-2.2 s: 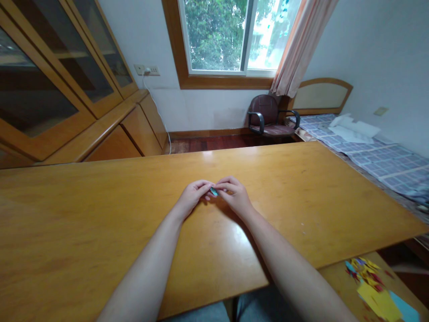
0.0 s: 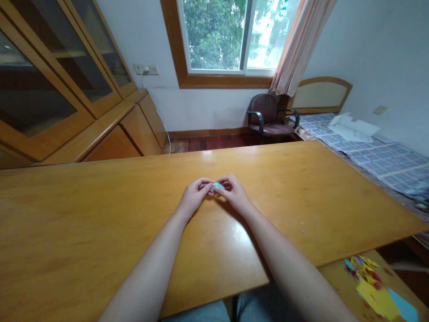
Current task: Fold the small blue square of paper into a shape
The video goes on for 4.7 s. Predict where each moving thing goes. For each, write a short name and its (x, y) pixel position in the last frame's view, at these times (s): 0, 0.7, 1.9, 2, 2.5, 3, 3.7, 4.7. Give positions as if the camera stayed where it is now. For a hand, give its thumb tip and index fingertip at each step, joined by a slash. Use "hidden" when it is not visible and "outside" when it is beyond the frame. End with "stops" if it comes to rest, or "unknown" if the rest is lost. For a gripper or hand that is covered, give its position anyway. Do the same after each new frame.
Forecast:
left hand: (213, 184)/(213, 184) (215, 186)/(216, 188) (216, 189)/(218, 194) (217, 189)/(218, 194) (216, 189)/(217, 193) (216, 187)/(216, 192) (219, 193)/(219, 197) (215, 189)/(212, 191)
right hand: (216, 188)/(217, 184) (220, 185)/(221, 180) (219, 186)/(221, 176) (219, 186)/(221, 176) (218, 187)/(221, 176) (218, 188)/(221, 172) (218, 187)/(221, 175) (214, 194)/(217, 180)

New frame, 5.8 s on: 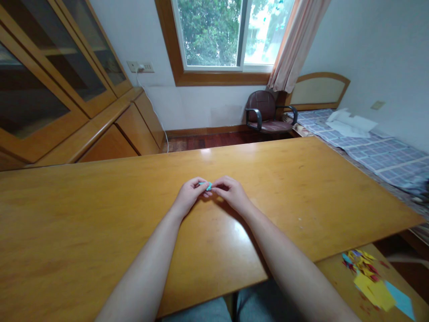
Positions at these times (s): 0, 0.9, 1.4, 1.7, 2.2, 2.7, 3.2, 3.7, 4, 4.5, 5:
right hand: (213, 189)/(212, 189) (215, 187)/(216, 189) (214, 187)/(216, 189) (214, 187)/(216, 180) stops

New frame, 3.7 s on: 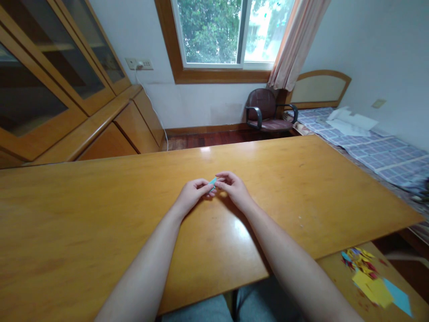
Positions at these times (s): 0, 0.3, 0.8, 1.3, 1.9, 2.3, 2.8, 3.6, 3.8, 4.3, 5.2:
small blue folded paper: (213, 182) (213, 183) (213, 185) (214, 186) (214, 190) (212, 186) (213, 186) (211, 186) (212, 185) (212, 186) (212, 191)
right hand: (216, 184)/(217, 177) (216, 184)/(218, 178) (217, 183)/(218, 176) (216, 184)/(217, 178) (216, 184)/(218, 179) (216, 182)/(216, 180) (215, 183)/(216, 187) stops

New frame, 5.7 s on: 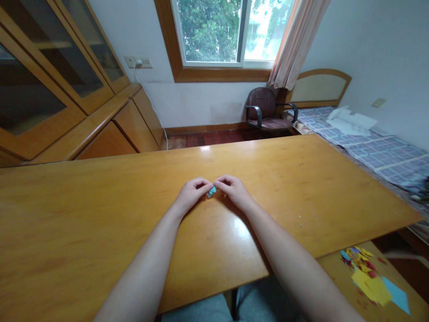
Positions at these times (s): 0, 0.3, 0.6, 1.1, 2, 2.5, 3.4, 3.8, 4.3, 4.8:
small blue folded paper: (212, 191) (213, 186) (212, 186) (212, 191) (212, 188) (213, 185) (210, 177) stops
left hand: (214, 185)/(212, 190) (216, 188)/(215, 191) (215, 187)/(213, 193) (216, 188)/(214, 194) (214, 188)/(212, 194) (214, 185)/(212, 190) (212, 184)/(211, 186) (210, 182)/(212, 186) (209, 182)/(210, 187) (206, 179)/(209, 187)

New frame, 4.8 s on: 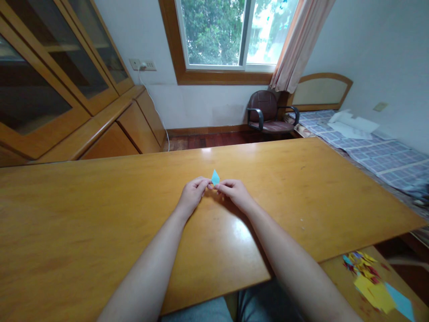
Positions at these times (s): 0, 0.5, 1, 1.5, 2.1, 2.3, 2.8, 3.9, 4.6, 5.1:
small blue folded paper: (215, 178) (214, 179) (212, 180) (211, 180) (211, 180) (211, 180) (211, 180) (212, 180) (211, 180) (205, 176)

